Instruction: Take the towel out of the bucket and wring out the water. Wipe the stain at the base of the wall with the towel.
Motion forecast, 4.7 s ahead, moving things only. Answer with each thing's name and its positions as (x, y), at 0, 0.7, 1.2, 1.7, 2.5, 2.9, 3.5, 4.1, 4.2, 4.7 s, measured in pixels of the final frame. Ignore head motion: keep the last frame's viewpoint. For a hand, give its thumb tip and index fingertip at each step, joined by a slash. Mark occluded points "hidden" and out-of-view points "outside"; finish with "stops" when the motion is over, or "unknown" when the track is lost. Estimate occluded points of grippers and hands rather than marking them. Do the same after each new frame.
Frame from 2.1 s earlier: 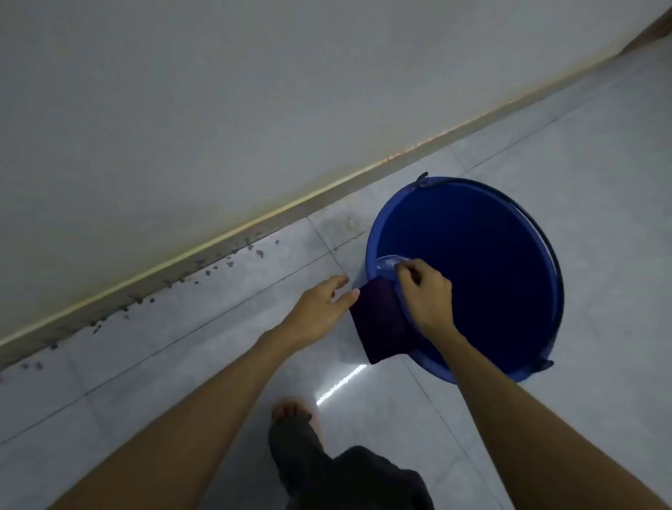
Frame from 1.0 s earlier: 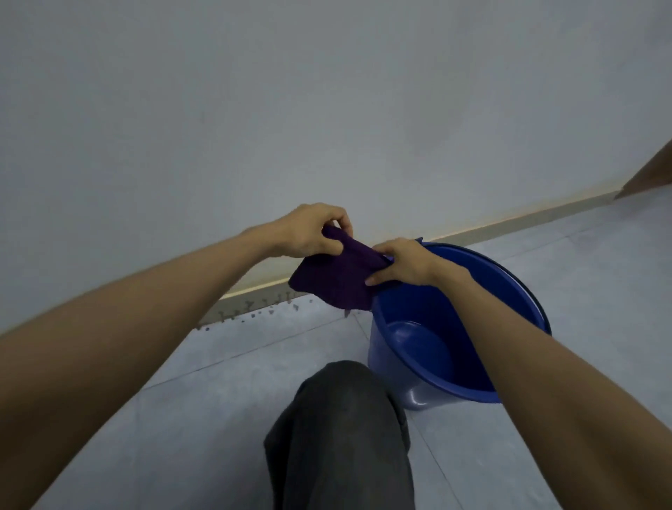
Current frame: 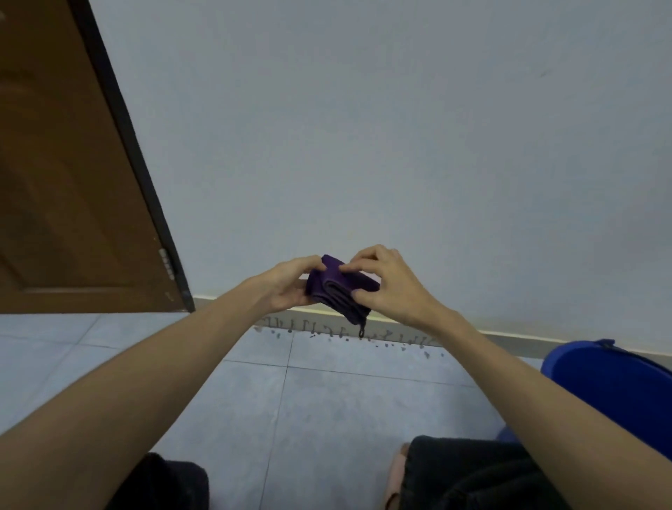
purple towel: (340, 289) (296, 315) (211, 319) (195, 330) (225, 333) (191, 326) (215, 332) (209, 328) (216, 328) (219, 329)
left hand: (327, 271)/(333, 273) (247, 320)/(244, 300) (205, 358)/(184, 351) (200, 355)/(180, 350) (198, 358)/(180, 350) (198, 359)/(181, 351) (201, 359)/(183, 351) (205, 357)/(186, 350) stops
right hand: (344, 299)/(341, 261) (312, 321)/(293, 302) (222, 316)/(209, 305) (204, 333)/(190, 319) (239, 335)/(221, 325) (202, 331)/(190, 320) (213, 338)/(210, 328) (220, 339)/(206, 328) (232, 340)/(217, 330) (229, 341)/(217, 335)

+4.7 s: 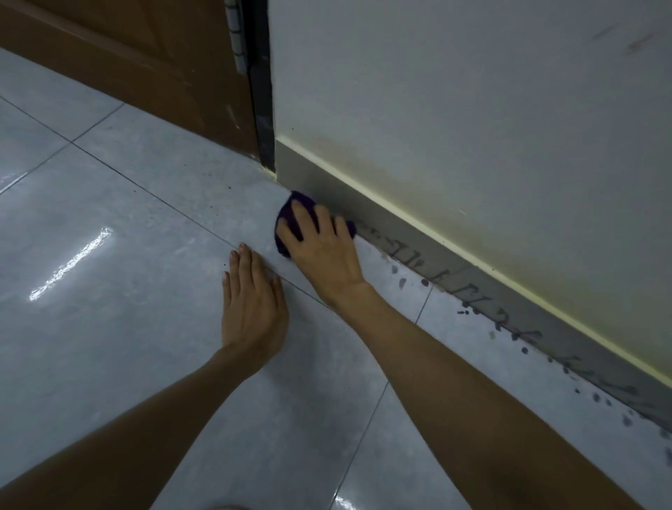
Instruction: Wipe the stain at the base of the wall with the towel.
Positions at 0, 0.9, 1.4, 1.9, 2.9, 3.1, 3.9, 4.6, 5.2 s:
purple towel: (304, 223) (361, 224) (290, 169) (321, 203) (396, 285) (406, 322) (354, 233) (407, 275) (399, 250)
left hand: (272, 274)/(246, 245) (281, 277)/(249, 247) (280, 276)/(246, 247) (282, 276)/(246, 247) (310, 292)/(293, 256) (315, 293)/(294, 257) (316, 290)/(292, 255) (330, 300)/(311, 263) (335, 304)/(314, 267)
right hand: (315, 256)/(300, 233) (385, 260)/(349, 242) (291, 209)/(276, 200) (343, 221)/(313, 215) (397, 306)/(400, 284) (382, 331)/(394, 310) (366, 271)/(349, 254) (431, 336)/(405, 291) (421, 278)/(390, 260)

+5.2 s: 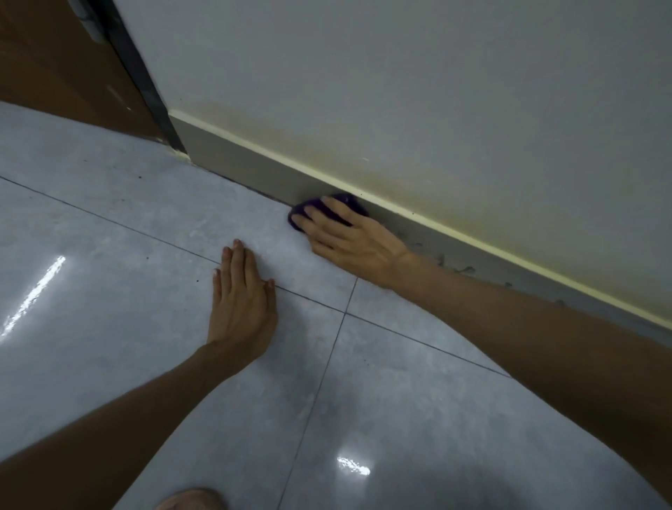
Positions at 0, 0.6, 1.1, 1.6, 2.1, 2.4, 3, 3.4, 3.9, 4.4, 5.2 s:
purple towel: (328, 212) (342, 229) (394, 302) (373, 296) (351, 230) (350, 235) (323, 218) (485, 285) (444, 274) (426, 281) (501, 337)
left hand: (267, 277)/(241, 245) (298, 281)/(276, 247) (305, 292)/(284, 259) (313, 304)/(301, 267) (304, 306)/(281, 269) (302, 298)/(281, 263) (308, 300)/(288, 263) (324, 305)/(299, 267) (351, 314)/(330, 274) (349, 309)/(331, 272) (370, 314)/(344, 278)
right hand: (354, 237)/(321, 225) (366, 247)/(333, 234) (379, 320)/(382, 292) (361, 316)/(365, 285) (361, 243)/(345, 223) (371, 261)/(347, 245) (339, 247)/(323, 241) (500, 298)/(468, 281) (477, 318)/(446, 290) (434, 307)/(418, 280) (498, 364)/(503, 336)

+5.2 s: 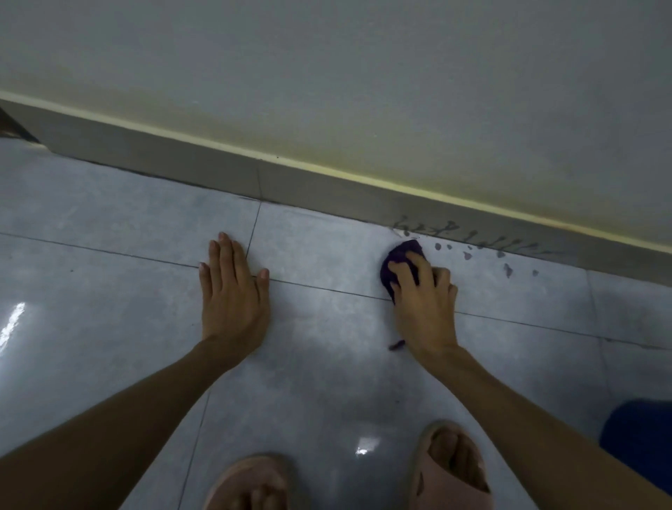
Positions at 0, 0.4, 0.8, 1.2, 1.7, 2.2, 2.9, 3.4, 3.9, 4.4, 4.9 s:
purple towel: (403, 268) (365, 211) (347, 208) (455, 249) (424, 253) (449, 258) (526, 248) (501, 254) (513, 271) (547, 272) (586, 266)
left hand: (260, 268)/(230, 239) (286, 264)/(258, 234) (318, 260)/(292, 229) (321, 264)/(294, 232) (324, 267)/(298, 235) (323, 272)/(298, 237) (365, 268)/(338, 233) (379, 269)/(350, 235) (413, 280)/(393, 242) stops
right hand: (407, 295)/(403, 266) (400, 242)/(368, 232) (369, 235)/(346, 232) (459, 274)/(455, 245) (416, 279)/(426, 250) (439, 287)/(438, 259) (557, 284)/(508, 256) (536, 294)/(500, 255) (503, 288)/(508, 269) (542, 299)/(540, 275) (604, 308)/(560, 277)

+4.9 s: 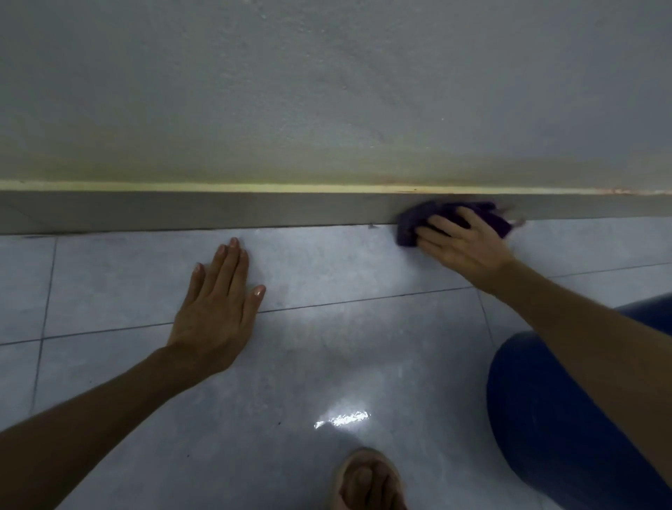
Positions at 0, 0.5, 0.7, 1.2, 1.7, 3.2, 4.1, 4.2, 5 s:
purple towel: (449, 222) (433, 226) (426, 229) (419, 236) (374, 236) (444, 236) (418, 244) (442, 239) (292, 250)
left hand: (259, 290)/(239, 247) (258, 292)/(241, 248) (266, 291)/(242, 249) (265, 292)/(242, 249) (263, 292)/(241, 250) (258, 295)/(239, 253) (253, 296)/(241, 249) (254, 296)/(241, 249) (208, 296)/(184, 258)
right hand: (471, 260)/(429, 239) (456, 257)/(423, 226) (430, 260)/(390, 230) (396, 253)/(409, 233) (369, 261)/(368, 231) (426, 249)/(430, 233) (412, 266)/(417, 242) (426, 256)/(441, 239) (288, 283)/(280, 256)

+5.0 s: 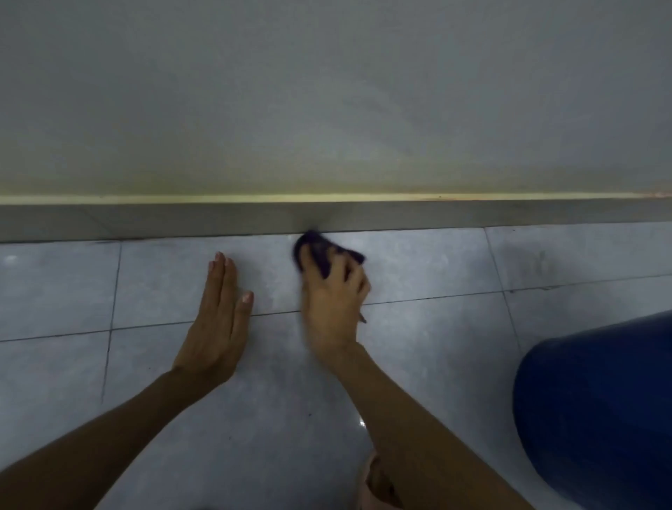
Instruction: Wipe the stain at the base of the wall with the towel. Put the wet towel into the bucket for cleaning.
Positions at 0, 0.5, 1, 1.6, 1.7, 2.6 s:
purple towel: (322, 254) (456, 294) hidden hidden hidden outside
left hand: (248, 296)/(227, 262) (380, 211)/(358, 257) unknown
right hand: (318, 286)/(311, 260) (453, 315)/(459, 244) unknown

